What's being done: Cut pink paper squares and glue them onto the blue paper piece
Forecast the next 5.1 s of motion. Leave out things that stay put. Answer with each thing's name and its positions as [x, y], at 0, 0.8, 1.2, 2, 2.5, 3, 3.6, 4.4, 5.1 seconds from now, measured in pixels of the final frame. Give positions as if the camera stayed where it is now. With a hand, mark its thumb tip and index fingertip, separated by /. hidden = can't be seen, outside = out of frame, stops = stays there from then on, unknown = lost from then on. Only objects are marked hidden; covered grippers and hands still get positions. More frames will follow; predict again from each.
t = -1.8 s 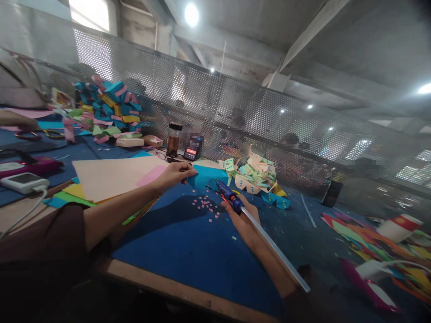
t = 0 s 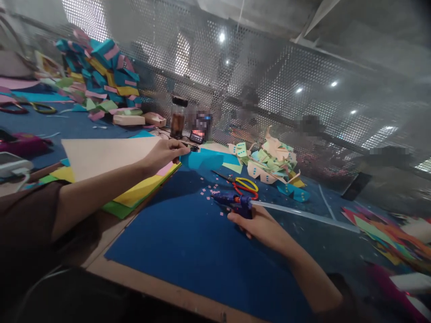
blue paper cutout: [200, 161] [200, 165] [201, 169] [206, 174] stops
left hand: [191, 151]/[187, 156] [193, 155]/[188, 160] [194, 158]/[189, 161] [199, 163]/[193, 168] stops
right hand: [229, 215]/[234, 225] [226, 216]/[231, 224] [230, 208]/[231, 212] [232, 208]/[236, 205] [232, 207]/[236, 203] [232, 207]/[236, 204] [232, 206]/[236, 202] [231, 207]/[237, 207] [231, 206]/[240, 208]

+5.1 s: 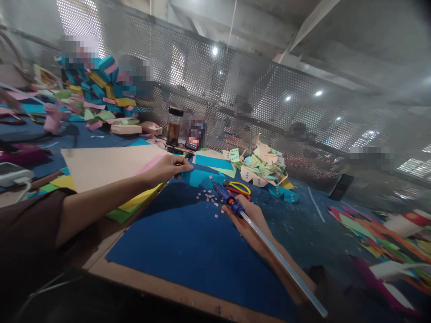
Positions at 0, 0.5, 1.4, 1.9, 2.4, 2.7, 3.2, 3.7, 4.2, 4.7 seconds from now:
blue hot glue gun with glue stick: [230, 200] [230, 200] [230, 199] [231, 199] [236, 195] [232, 197] [219, 204] [217, 203] [221, 203] [229, 200]
right hand: [226, 208]/[234, 210] [226, 207]/[234, 210] [226, 206]/[235, 210] [226, 207]/[235, 211] [228, 202]/[231, 208] [223, 207]/[226, 214] [215, 215]/[223, 227] [213, 214]/[221, 222] [216, 214]/[221, 219] [224, 210]/[230, 210]

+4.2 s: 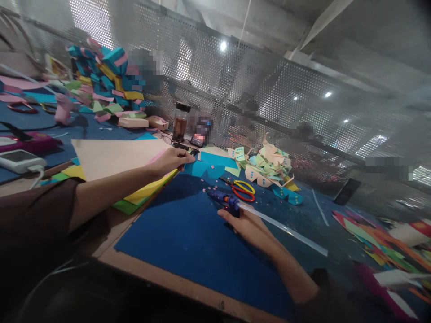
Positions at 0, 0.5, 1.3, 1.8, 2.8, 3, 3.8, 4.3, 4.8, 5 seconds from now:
blue hot glue gun with glue stick: [226, 201] [235, 198] [230, 204] [227, 206] stops
blue paper cutout: [204, 169] [204, 170] [204, 174] stops
right hand: [221, 211]/[225, 216] [229, 208]/[235, 208] [237, 214]/[233, 204] [237, 216]/[230, 205] [238, 218]/[230, 205] [237, 218]/[230, 205] [237, 217]/[230, 204] [237, 219]/[231, 207] stops

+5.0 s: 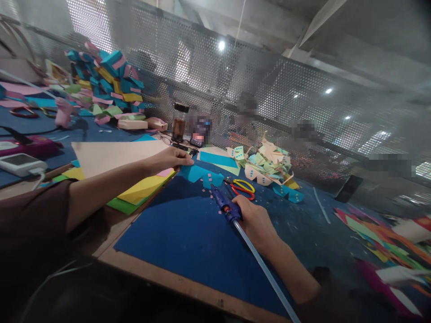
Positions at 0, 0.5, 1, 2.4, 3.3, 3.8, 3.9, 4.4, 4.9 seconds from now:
blue hot glue gun with glue stick: [226, 205] [227, 205] [227, 205] [223, 202] [221, 197] [224, 199] [226, 199] [230, 198] [233, 198]
right hand: [236, 217]/[232, 207] [234, 215]/[233, 207] [235, 215]/[233, 208] [221, 212]/[228, 214] [218, 206]/[222, 215] [219, 208]/[225, 215] [221, 209]/[228, 215] [224, 209]/[231, 212] [226, 204]/[232, 209]

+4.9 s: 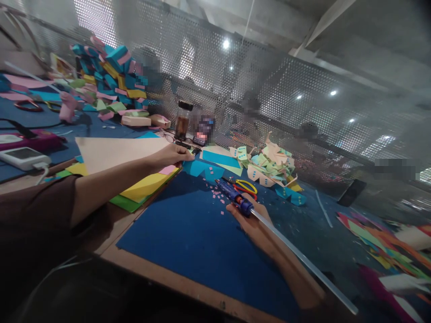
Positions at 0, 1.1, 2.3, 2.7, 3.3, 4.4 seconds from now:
blue hot glue gun with glue stick: [236, 199] [226, 199] [227, 198] [226, 198] [223, 197] [231, 197]
right hand: [229, 205]/[235, 210] [222, 208]/[227, 210] [222, 207]/[227, 212] [222, 206]/[225, 208] [220, 206]/[225, 215] [226, 205]/[229, 213]

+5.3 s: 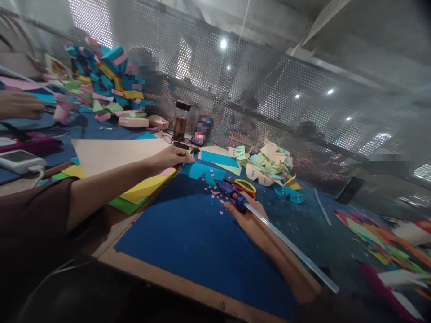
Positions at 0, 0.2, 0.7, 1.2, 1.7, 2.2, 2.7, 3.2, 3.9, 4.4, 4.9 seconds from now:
blue hot glue gun with glue stick: [234, 196] [233, 196] [233, 196] [237, 196] [236, 199] [252, 213] [249, 215] [253, 213] [241, 210] [238, 214] [237, 213]
blue paper cutout: [203, 171] [204, 171] [203, 171] [202, 168] [203, 168] [202, 170] [202, 170] [202, 171] [206, 179] stops
left hand: [197, 161]/[191, 166] [198, 161]/[191, 166] [197, 161]/[192, 166] [195, 159]/[190, 163] [195, 159]/[189, 164] [195, 159]/[189, 164] [195, 160]/[188, 163] [196, 161]/[190, 165] [201, 167]/[193, 171] stops
right hand: [228, 203]/[238, 211] [227, 203]/[238, 210] [229, 202]/[235, 209] [229, 207]/[235, 213] [231, 211]/[235, 219] [245, 226]/[252, 231] [246, 228]/[256, 236] [244, 223]/[250, 228] [244, 224]/[243, 217] stops

